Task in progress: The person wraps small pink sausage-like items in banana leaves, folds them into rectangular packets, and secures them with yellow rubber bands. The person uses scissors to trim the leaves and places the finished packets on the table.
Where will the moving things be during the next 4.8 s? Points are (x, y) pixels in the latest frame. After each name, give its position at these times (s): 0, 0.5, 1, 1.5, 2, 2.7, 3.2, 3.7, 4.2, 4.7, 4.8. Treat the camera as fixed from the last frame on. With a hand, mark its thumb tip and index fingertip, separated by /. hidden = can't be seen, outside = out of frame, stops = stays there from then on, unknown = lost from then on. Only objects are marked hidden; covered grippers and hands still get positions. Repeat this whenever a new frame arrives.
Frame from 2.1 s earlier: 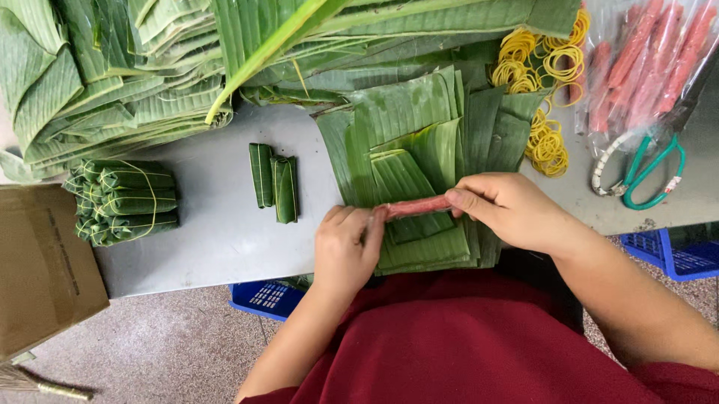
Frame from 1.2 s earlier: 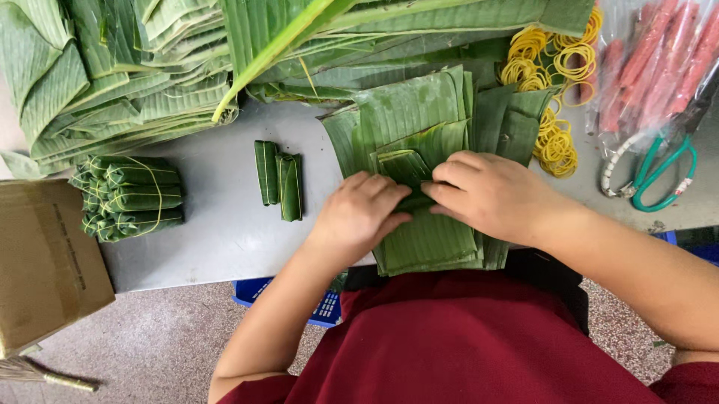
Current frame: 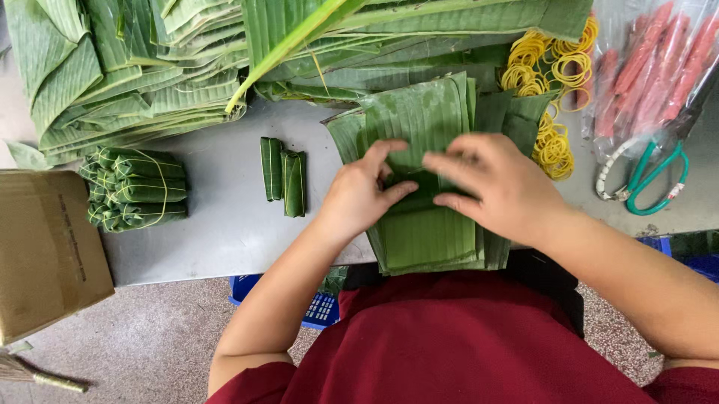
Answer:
banana leaf wrapper packet: (420, 146) (417, 150) (432, 171) (425, 170) (414, 148) (405, 186) (411, 190) (412, 227) (427, 262) (441, 250) (440, 246)
left hand: (408, 191)/(398, 153) (419, 211)/(412, 191) (422, 217)/(438, 193) (414, 179)/(410, 167) (408, 164)/(403, 141) (411, 203)/(409, 156) (422, 216)/(403, 144) (419, 247)/(419, 172) (407, 265)/(460, 238) (433, 283)/(443, 216) (430, 279)/(441, 212)
right hand: (442, 205)/(438, 169) (438, 208)/(427, 174) (445, 180)/(467, 165) (439, 187)/(434, 164) (433, 164)/(425, 139) (437, 186)/(419, 125) (420, 243)/(408, 185) (415, 274)/(403, 215) (415, 275)/(406, 246) (451, 214)/(427, 205) (457, 220)/(430, 204)

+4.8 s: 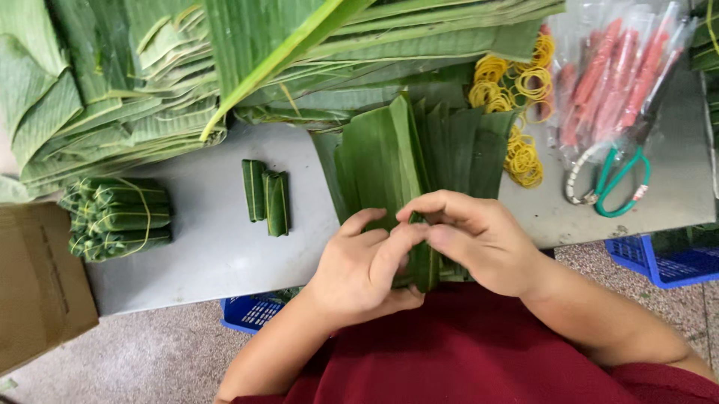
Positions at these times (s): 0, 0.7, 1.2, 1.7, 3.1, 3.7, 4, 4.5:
banana leaf wrapper packet: (421, 258) (406, 250) (379, 249) (365, 234) (326, 304) (257, 192) stops
large glossy banana leaf: (258, 43) (258, 43) (258, 43) (258, 43) (258, 43) outside (340, 99) (339, 101)
yellow rubber band: hidden hidden (426, 201) (371, 236) (330, 302) hidden hidden hidden
left hand: (416, 290)/(421, 225) (416, 287)/(383, 203) (382, 324)/(395, 199) (368, 288)/(355, 186) (329, 350)/(324, 248) (298, 225)/(276, 177) (242, 200)/(280, 150) (251, 170)/(271, 147)
right hand: (438, 232)/(412, 218) (539, 133)/(545, 124) (436, 217)/(439, 214) (397, 287)/(404, 284) (359, 236)/(367, 237) (416, 99)/(428, 48) (544, 83)/(521, 54) (460, 123)/(458, 103)

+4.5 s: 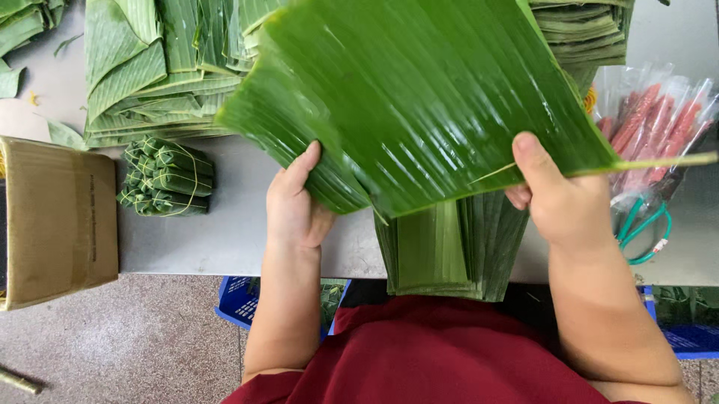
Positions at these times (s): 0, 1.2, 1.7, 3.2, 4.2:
pink sausage in plastic wrap: hidden hidden hidden (664, 78) (430, 230)
large glossy banana leaf: (410, 101) (269, 115) (171, 198) (423, 199) (426, 199)
left hand: (310, 150)/(330, 133) (234, 195)/(239, 202) (292, 222)/(278, 188) (436, 255)/(445, 216) (393, 227)/(398, 227)
right hand: (522, 139)/(522, 121) (437, 186)/(427, 206) (458, 64)/(403, 71) (642, 120)/(652, 119) (462, 233)/(471, 240)

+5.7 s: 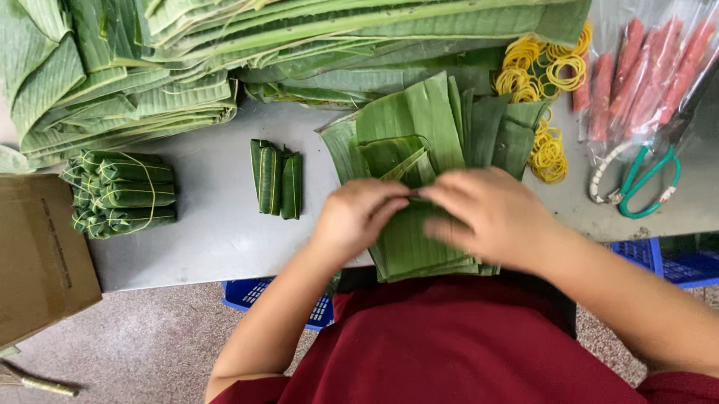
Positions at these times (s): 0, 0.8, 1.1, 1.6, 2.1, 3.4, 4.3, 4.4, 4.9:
banana leaf wrapper packet: (410, 118) (410, 118) (414, 146) (418, 165) (424, 189) (410, 145) (350, 237) (359, 231) (372, 236)
large glossy banana leaf: (399, 168) (394, 155) (405, 191) (410, 206) hidden hidden hidden hidden hidden
stack of cut banana leaves: (466, 151) (466, 151) (466, 151) (466, 151) (466, 151) (466, 151) (433, 186) (421, 182) (402, 139)
left hand: (403, 204)/(404, 191) (397, 191)/(392, 174) (420, 272)/(429, 240) (401, 270)/(406, 248) (406, 194)/(401, 184) (406, 168)/(398, 120) (358, 235)/(342, 207) (362, 229)/(352, 209) (391, 229)/(374, 189)
right hand: (436, 223)/(426, 190) (418, 187)/(405, 166) (424, 212)/(416, 189) (435, 256)/(424, 205) (434, 212)/(434, 191) (429, 169)/(419, 135) (500, 220)/(520, 218) (483, 207)/(495, 199) (456, 221)/(469, 175)

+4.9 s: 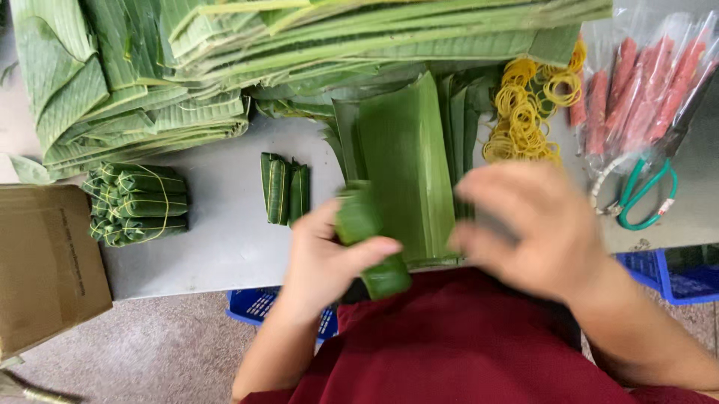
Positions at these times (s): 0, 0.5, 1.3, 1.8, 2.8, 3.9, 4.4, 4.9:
banana leaf wrapper packet: (371, 241) (408, 209) (442, 245) (440, 233) (413, 239) (401, 214) (405, 275) (397, 262)
yellow rubber band: hidden hidden hidden hidden (538, 159) hidden (439, 200) (419, 283)
left hand: (391, 236)/(374, 198) (424, 233)/(405, 161) (415, 253)/(453, 203) (444, 289)/(433, 193) (434, 281)/(396, 191) (384, 252)/(395, 172) (403, 267)/(350, 263) (404, 333)/(379, 210)
right hand: (453, 228)/(464, 184) (417, 269)/(403, 196) (428, 255)/(422, 237) (458, 233)/(449, 192) (523, 143)/(531, 139) (416, 273)/(426, 263) (430, 236)/(410, 184) (413, 240)/(387, 227)

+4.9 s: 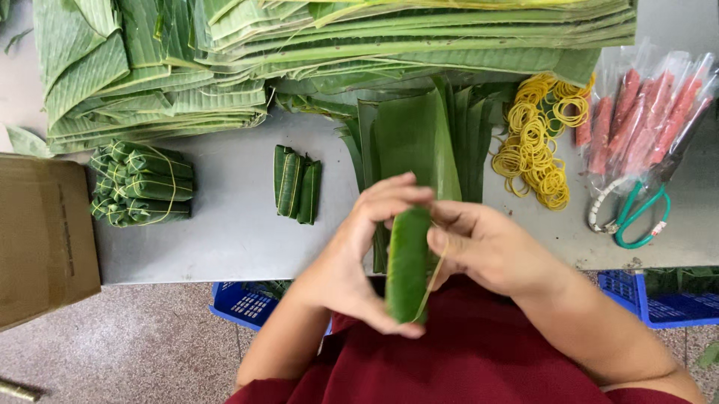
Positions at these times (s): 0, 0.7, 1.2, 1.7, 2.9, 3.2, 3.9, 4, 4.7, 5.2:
banana leaf wrapper packet: (408, 264) (262, 190) stops
torn glossy banana leaf piece: hidden hidden (216, 142) outside (428, 188) (439, 263) (468, 213) (451, 207) (448, 243) (414, 178)
yellow rubber band: (428, 286) (261, 189) stops
left hand: (419, 331)/(410, 207) (275, 213)/(247, 172) (260, 159)/(275, 148) outside (433, 275)/(450, 222) (400, 210)/(436, 209) (431, 224)/(448, 178) (451, 220)/(453, 170) (445, 251)/(461, 234) (418, 239)/(435, 204)
right hand: (434, 241)/(405, 227) (489, 47)/(482, 20) (399, 242)/(417, 228) (302, 395)/(315, 357) (456, 198)/(473, 161) (464, 294)/(442, 266) (529, 198)/(534, 151) (482, 217)/(498, 161) (577, 161)/(588, 157) (624, 138)/(638, 130)

